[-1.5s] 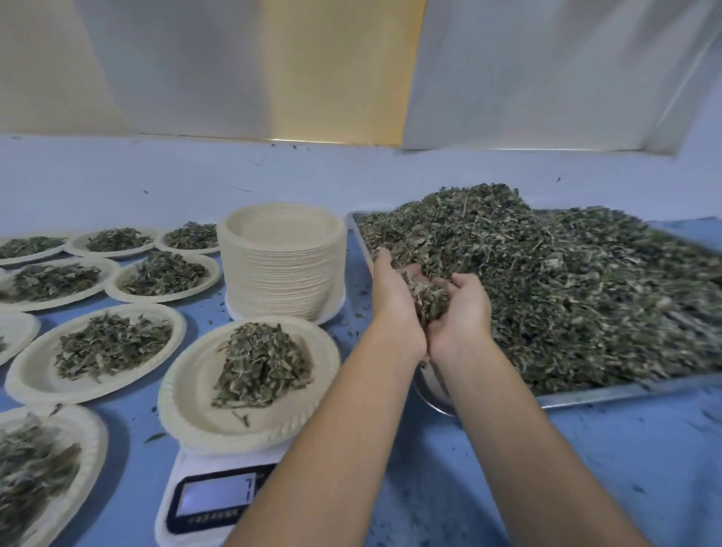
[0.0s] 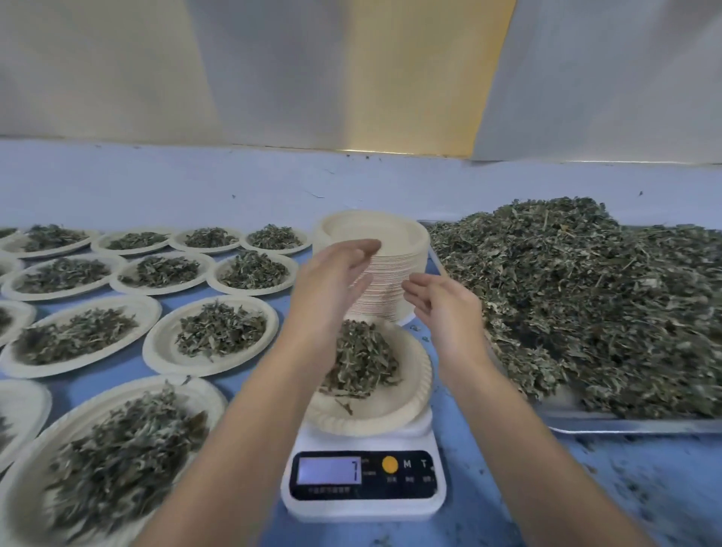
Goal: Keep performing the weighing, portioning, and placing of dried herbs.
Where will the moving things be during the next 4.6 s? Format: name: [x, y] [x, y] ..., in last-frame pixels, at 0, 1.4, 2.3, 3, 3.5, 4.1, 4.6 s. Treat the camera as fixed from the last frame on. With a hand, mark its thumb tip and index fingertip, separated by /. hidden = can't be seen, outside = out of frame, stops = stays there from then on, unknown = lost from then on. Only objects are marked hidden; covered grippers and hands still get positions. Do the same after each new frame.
paper plate with dried herbs: [361, 372] [272, 312] [217, 215] [219, 239] stops
left hand: [356, 259]/[382, 244] [223, 281]/[232, 272] [174, 218]/[176, 226] [203, 249]/[199, 250] [206, 258]/[204, 261] [272, 236]/[276, 228] [300, 256]/[304, 246]
right hand: [424, 291]/[409, 275] [335, 266]/[318, 254] [247, 222]/[247, 224] [271, 227]/[265, 233] [261, 222]/[255, 224] [311, 218]/[296, 215] [347, 241]/[338, 235]

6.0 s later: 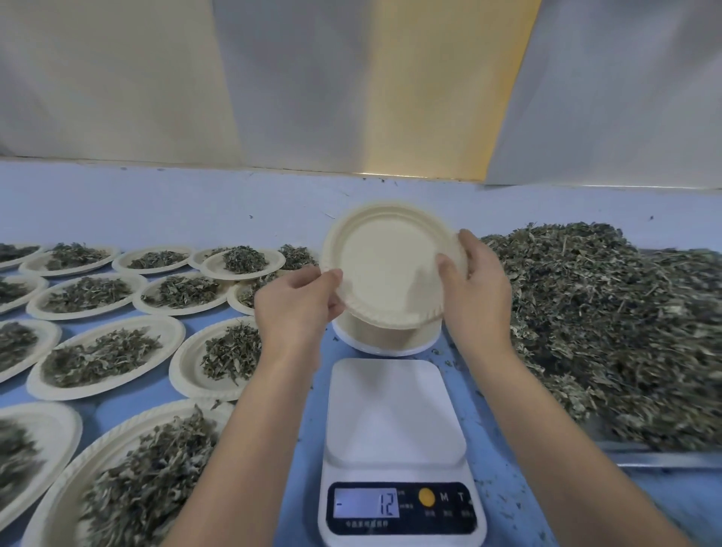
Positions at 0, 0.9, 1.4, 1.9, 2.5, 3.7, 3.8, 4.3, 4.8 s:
paper plate: [394, 265] [391, 391] [387, 399] stops
left hand: [338, 272]/[336, 280] [329, 366]/[313, 373] [326, 377]/[309, 387] [397, 321]/[393, 342] [500, 314]/[490, 333] [486, 272]/[489, 293] [487, 276]/[490, 296] [488, 280]/[495, 299] [483, 286]/[494, 307]
right hand: [445, 254]/[461, 225] [452, 333]/[460, 357] [450, 343]/[458, 361] [511, 332]/[496, 330] [514, 387]/[544, 351] [479, 315]/[475, 315] [483, 314]/[487, 314] [486, 326]/[482, 316] [507, 317]/[506, 324]

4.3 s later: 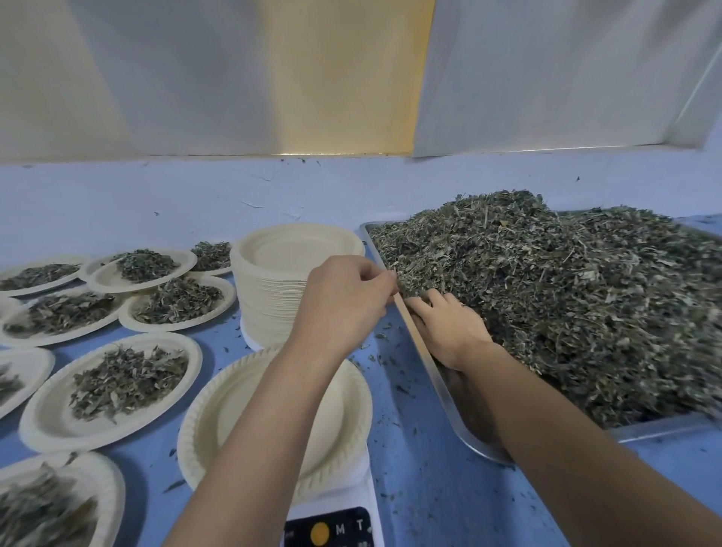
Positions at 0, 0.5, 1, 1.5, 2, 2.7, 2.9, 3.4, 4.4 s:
handful of dried herbs: hidden [438, 293] [453, 277] [286, 339] [267, 414] [278, 415] stops
left hand: [387, 269]/[397, 290] [382, 277]/[395, 299] [353, 300]/[368, 317] [196, 301]/[221, 308] [194, 292]/[217, 300] [225, 291]/[243, 303] [273, 301]/[276, 316] [281, 328]/[282, 335] [319, 293]/[324, 320]
right hand: [412, 312]/[410, 301] [432, 299]/[433, 306] [478, 233]/[459, 225] [283, 278]/[277, 304] [229, 349]/[272, 387] [299, 279]/[264, 302] [302, 278]/[266, 286] [302, 279]/[266, 300] [397, 274]/[371, 290]

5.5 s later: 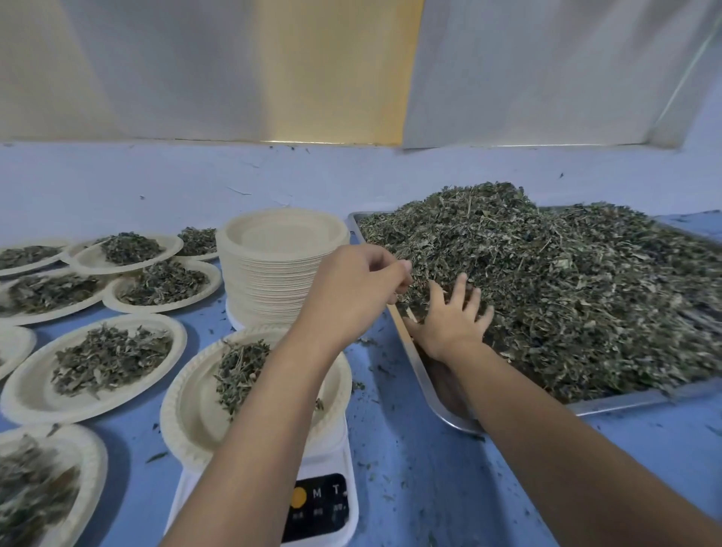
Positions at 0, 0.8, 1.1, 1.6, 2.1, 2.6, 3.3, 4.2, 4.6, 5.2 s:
small bunch of dried herbs: hidden hidden hidden hidden hidden [421, 290] [272, 289] [248, 317] [211, 305] [216, 304]
left hand: [408, 256]/[413, 281] [388, 259]/[394, 284] [395, 240]/[399, 267] [371, 235]/[375, 261] [375, 243]/[378, 268] [363, 254]/[369, 280] [215, 254]/[250, 267] [237, 290]/[248, 271] [210, 291]/[215, 270] [221, 288]/[221, 266]
right hand: [403, 315]/[433, 281] [405, 316]/[437, 292] [400, 309]/[428, 275] [396, 297]/[395, 288] [399, 301]/[402, 297] [429, 278]/[427, 289] [264, 238]/[259, 263] [250, 272]/[244, 268] [232, 304]/[237, 307] [269, 283]/[251, 289]

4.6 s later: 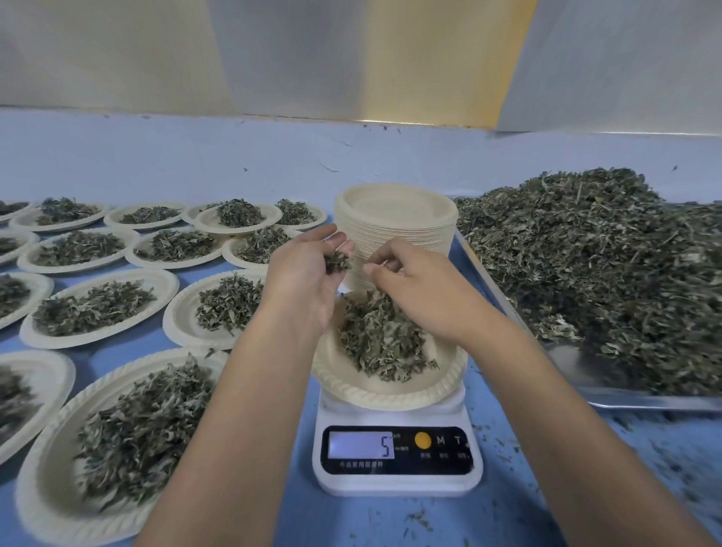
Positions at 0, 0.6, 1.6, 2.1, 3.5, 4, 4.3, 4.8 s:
small bunch of dried herbs: [336, 263] [345, 262] [350, 268] [347, 271] [356, 265] [360, 261] [466, 231] hidden
left hand: [336, 251]/[343, 231] [349, 247]/[353, 228] [354, 249]/[361, 230] [353, 250]/[360, 233] [353, 239]/[369, 241] [359, 237]/[375, 236] [460, 208]/[470, 201] [570, 234]/[585, 253]
right hand: [363, 262]/[364, 266] [396, 247]/[378, 251] [360, 291]/[367, 276] [380, 311]/[383, 299] [384, 262]/[381, 263] [395, 224]/[386, 232] [475, 202]/[455, 197] [595, 264]/[585, 243]

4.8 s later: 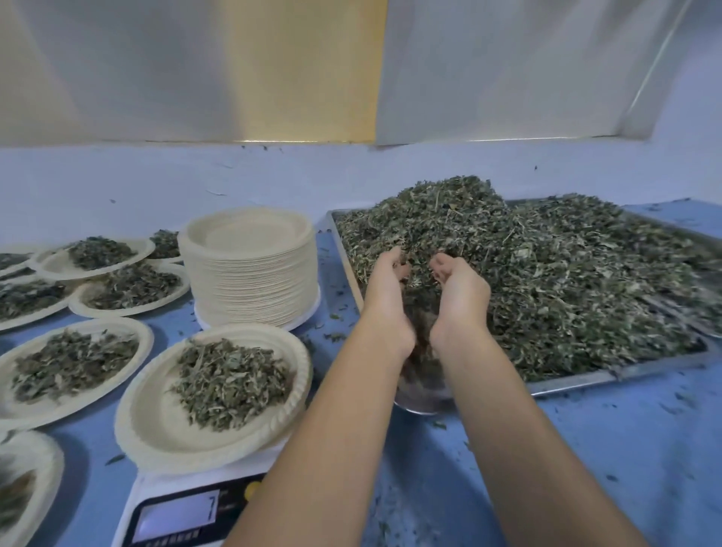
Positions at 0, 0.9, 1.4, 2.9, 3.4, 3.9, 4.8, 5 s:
paper plate: [215, 396] [215, 396] [215, 396] outside [9, 318] outside stops
left hand: [407, 246]/[426, 262] [294, 265]/[314, 253] [131, 316]/[148, 295] outside outside outside [122, 277]/[135, 261] [132, 277]/[145, 264]
right hand: [437, 271]/[428, 252] [337, 280]/[320, 261] [306, 307]/[285, 296] [78, 274]/[66, 279] [88, 283]/[98, 300] [88, 284]/[96, 302] [214, 246]/[204, 235] [224, 251]/[213, 242]

